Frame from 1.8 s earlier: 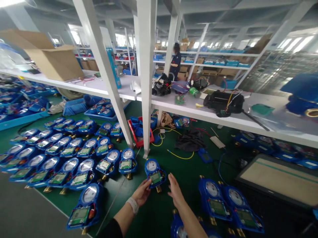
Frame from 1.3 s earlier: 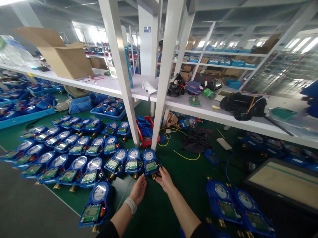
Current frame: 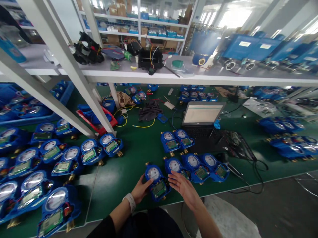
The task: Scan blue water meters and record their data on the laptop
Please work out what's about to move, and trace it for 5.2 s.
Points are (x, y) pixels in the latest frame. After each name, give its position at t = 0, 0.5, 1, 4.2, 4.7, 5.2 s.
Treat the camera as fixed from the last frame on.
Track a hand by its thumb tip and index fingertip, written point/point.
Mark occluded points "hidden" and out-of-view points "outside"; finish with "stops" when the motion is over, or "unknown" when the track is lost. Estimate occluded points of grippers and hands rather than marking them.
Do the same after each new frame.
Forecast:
blue water meter: (170, 141) (170, 141) (171, 139) (86, 188) (81, 187) (81, 187)
blue water meter: (156, 182) (162, 185) (161, 182) stops
left hand: (153, 178)/(148, 174) (156, 167)/(151, 166) (167, 147)/(167, 146) (49, 237)/(49, 234) unknown
right hand: (178, 176)/(172, 172) (182, 175)/(174, 172) (188, 178)/(180, 175) (81, 177)/(88, 176) (134, 182)/(131, 176) (205, 194)/(194, 194)

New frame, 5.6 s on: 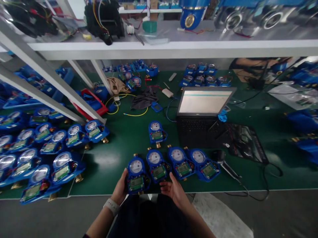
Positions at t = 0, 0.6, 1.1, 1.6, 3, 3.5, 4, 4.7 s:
blue water meter: (156, 132) (156, 132) (156, 132) (156, 132) (171, 125) stops
blue water meter: (136, 175) (136, 176) (135, 176) (128, 148) (157, 127) stops
blue water meter: (158, 166) (158, 166) (158, 166) (158, 166) (158, 166) (144, 167) (130, 167) (97, 186)
blue water meter: (180, 163) (180, 163) (180, 163) (180, 163) (180, 163) (180, 162) (171, 168) (149, 159)
left hand: (129, 169)/(136, 171) (130, 170)/(133, 169) (128, 170)/(131, 169) (124, 145)/(126, 146) (149, 124)/(151, 126) unknown
right hand: (169, 171)/(164, 180) (169, 171)/(164, 179) (169, 171)/(165, 178) (167, 174)/(162, 183) (177, 119)/(175, 121) (177, 152)/(178, 146) (167, 162)/(170, 151) (147, 156)/(137, 161)

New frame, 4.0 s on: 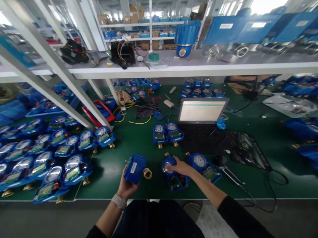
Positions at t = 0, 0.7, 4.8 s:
blue water meter: (135, 169) (106, 185) hidden
blue water meter: (173, 173) (153, 162) hidden
left hand: (130, 168)/(137, 166) (100, 188)/(105, 185) (197, 161)/(192, 160)
right hand: (169, 165)/(172, 157) (151, 160)/(142, 164) (213, 169)/(206, 170)

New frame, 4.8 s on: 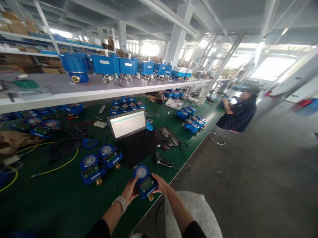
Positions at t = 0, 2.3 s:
blue water meter: (144, 180) (76, 218)
right hand: (152, 174)/(149, 179) (89, 206)/(94, 207)

